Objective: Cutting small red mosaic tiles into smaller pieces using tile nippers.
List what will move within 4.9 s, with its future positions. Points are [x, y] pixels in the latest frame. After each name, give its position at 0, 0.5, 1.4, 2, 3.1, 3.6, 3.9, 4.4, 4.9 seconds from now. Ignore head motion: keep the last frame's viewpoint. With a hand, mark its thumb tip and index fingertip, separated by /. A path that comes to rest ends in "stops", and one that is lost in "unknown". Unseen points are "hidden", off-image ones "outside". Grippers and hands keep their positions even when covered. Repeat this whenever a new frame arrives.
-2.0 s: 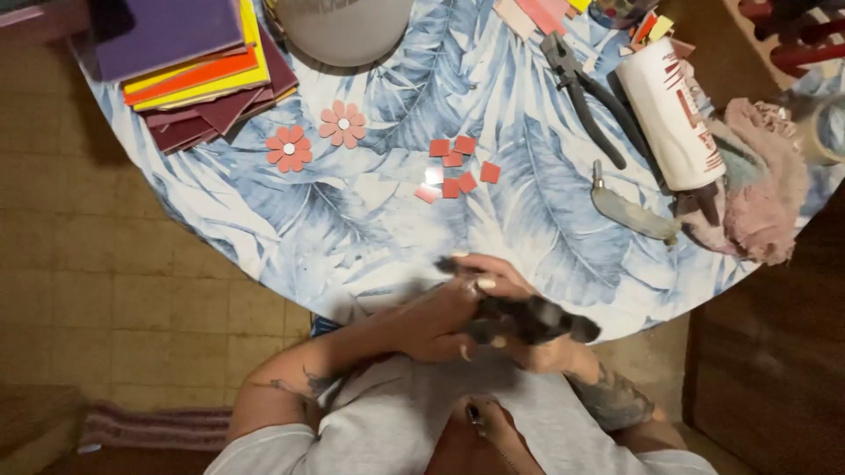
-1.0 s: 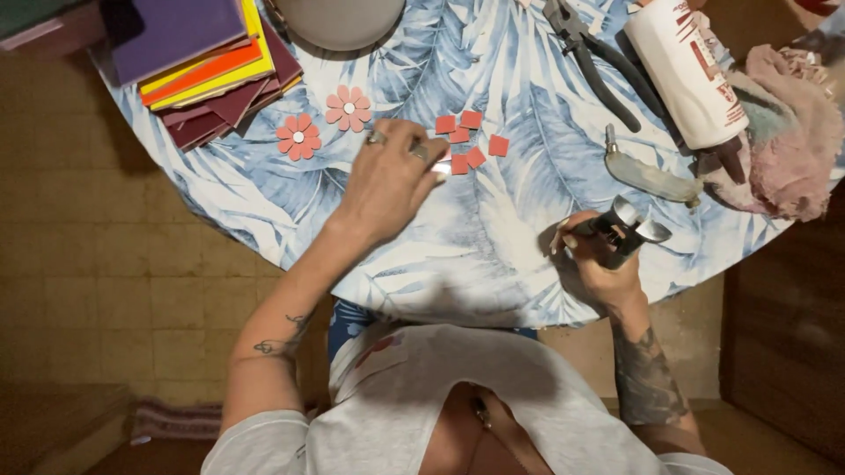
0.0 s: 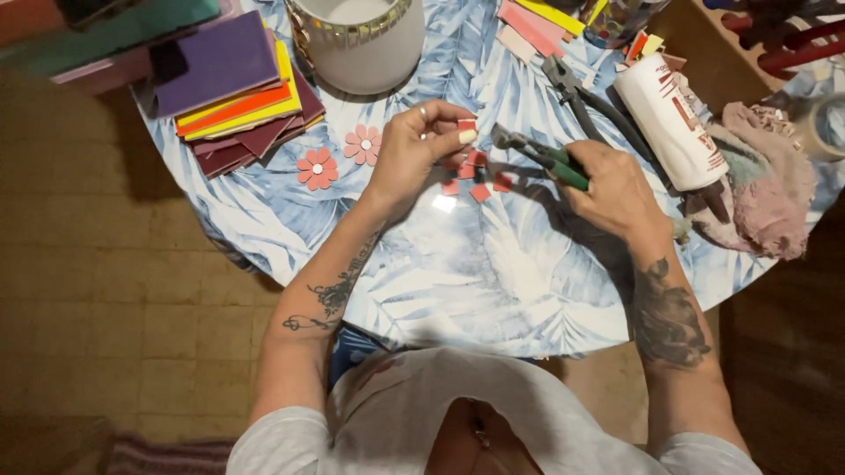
small red mosaic tile: [466, 127] [481, 140] [485, 146] [482, 144] [480, 146] [482, 150] [480, 149] [479, 143] [479, 142]
left hand: [470, 133]/[469, 116] [479, 137]/[480, 125] [481, 141]/[482, 133] [480, 138]/[481, 128] [479, 140]/[482, 130] [477, 140]/[482, 132] [477, 143]/[482, 134] [475, 143]/[484, 124] [477, 142]/[478, 131]
right hand: [564, 176]/[561, 159] [553, 183]/[550, 155] [551, 174]/[553, 161] [549, 174]/[552, 157] [550, 174]/[551, 157] [548, 174]/[550, 158] [546, 173]/[553, 166] [546, 176]/[548, 159] [541, 178]/[545, 154]

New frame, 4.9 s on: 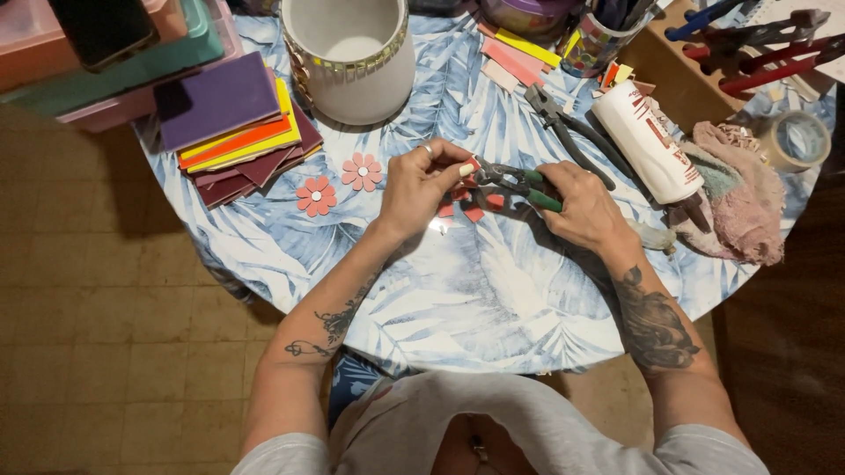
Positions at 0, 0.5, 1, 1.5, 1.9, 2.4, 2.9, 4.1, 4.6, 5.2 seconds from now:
left hand: [470, 165]/[470, 155] [470, 171]/[473, 159] [469, 171]/[475, 161] [468, 175]/[479, 167] [467, 177]/[478, 168] [466, 175]/[477, 166] [468, 180]/[479, 171] [471, 169]/[468, 159] stops
right hand: [530, 197]/[533, 175] [535, 193]/[537, 177] [538, 196]/[536, 178] [535, 198]/[533, 178] [534, 196]/[538, 185] [535, 198]/[535, 175] [534, 193]/[544, 190] [540, 203]/[537, 186] [535, 196]/[534, 179] [536, 199]/[534, 176]

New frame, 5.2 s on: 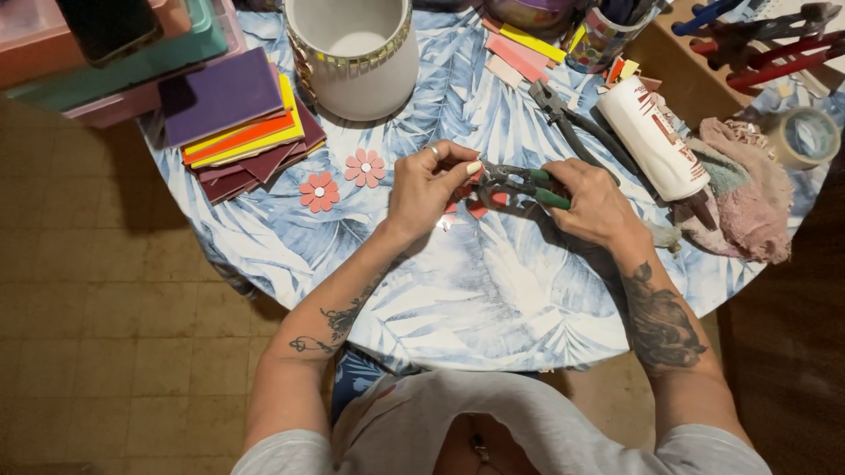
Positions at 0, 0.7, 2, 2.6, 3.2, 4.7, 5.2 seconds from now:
left hand: [473, 164]/[476, 153] [472, 167]/[477, 156] [468, 169]/[479, 160] [470, 176]/[477, 167] [456, 148]/[471, 157] [476, 176]/[472, 188] [475, 172]/[473, 184]
right hand: [539, 196]/[537, 172] [544, 194]/[546, 183] [539, 202]/[537, 174] [541, 198]/[536, 178] [543, 202]/[538, 182] [540, 196]/[545, 189] [541, 194]/[541, 180]

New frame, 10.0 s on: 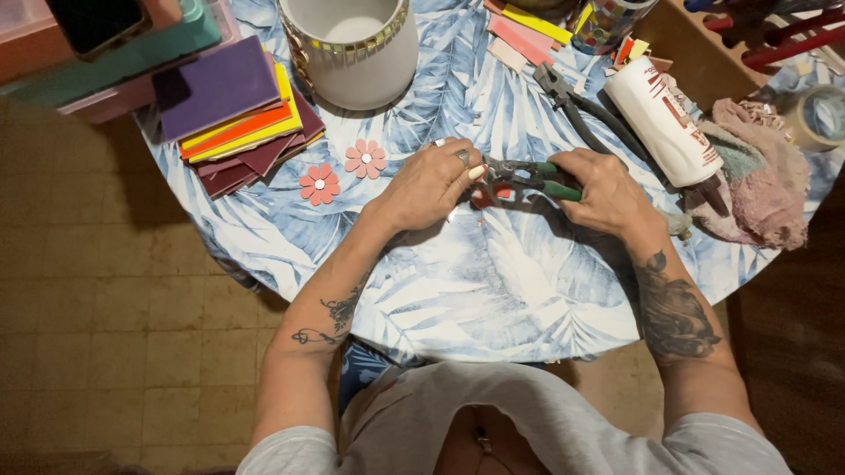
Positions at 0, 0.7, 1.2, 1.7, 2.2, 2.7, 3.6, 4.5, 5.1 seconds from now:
small red mosaic tile: [483, 169] [484, 171] [482, 169] [484, 169] [484, 170] [480, 162] [480, 158] [481, 148] [483, 150]
left hand: [478, 170]/[476, 179] [478, 170]/[476, 182] [477, 170]/[474, 182] [478, 170]/[475, 180] [478, 170]/[478, 182] [477, 170]/[472, 178] [475, 163]/[475, 173] [472, 145]/[469, 166] [479, 149]/[476, 170]

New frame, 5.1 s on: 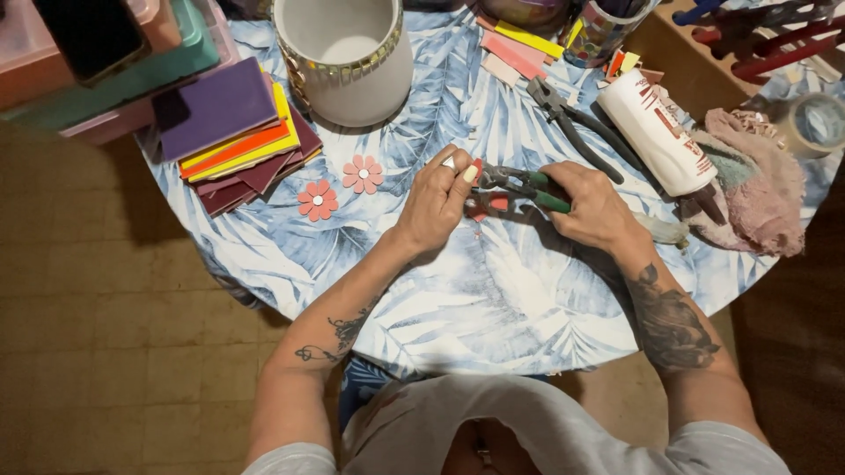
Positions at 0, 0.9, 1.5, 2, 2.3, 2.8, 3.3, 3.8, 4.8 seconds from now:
small red mosaic tile: [477, 169] [477, 169] [480, 173] [482, 174] [481, 177] [481, 180] [480, 183] stops
right hand: [542, 198]/[535, 177] [548, 198]/[542, 187] [548, 200]/[539, 178] [549, 201]/[546, 190] [547, 203]/[544, 183] [544, 203]/[545, 193] [544, 206]/[540, 184] stops

